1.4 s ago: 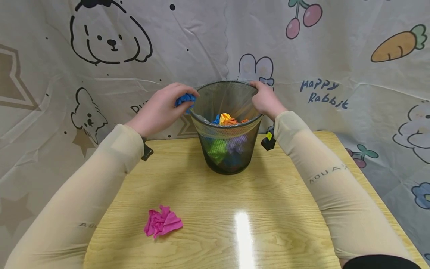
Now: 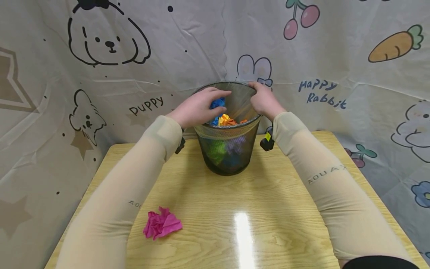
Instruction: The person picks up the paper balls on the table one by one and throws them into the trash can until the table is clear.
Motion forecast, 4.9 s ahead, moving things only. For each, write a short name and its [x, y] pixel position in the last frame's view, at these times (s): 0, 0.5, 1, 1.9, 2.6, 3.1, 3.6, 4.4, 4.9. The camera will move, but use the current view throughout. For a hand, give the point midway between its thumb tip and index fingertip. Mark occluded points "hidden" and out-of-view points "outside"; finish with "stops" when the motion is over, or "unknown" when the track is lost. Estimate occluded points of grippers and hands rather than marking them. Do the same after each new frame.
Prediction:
blue crumpled paper ball: [218, 105] [215, 121] stops
left hand: [224, 102] [219, 93] [208, 94] unknown

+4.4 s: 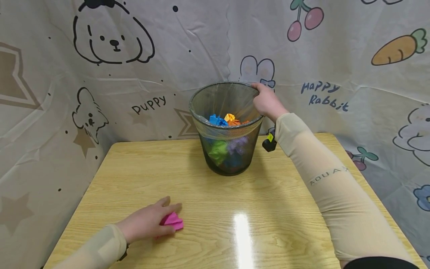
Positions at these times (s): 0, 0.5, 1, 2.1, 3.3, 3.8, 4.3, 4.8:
pink crumpled paper ball: [169, 222] [169, 222] [171, 218] [173, 164] [177, 103] [200, 93] [219, 97] [230, 104]
left hand: [177, 214] [173, 219] [170, 215] [172, 162] [174, 101] [196, 92] [212, 97] [225, 103]

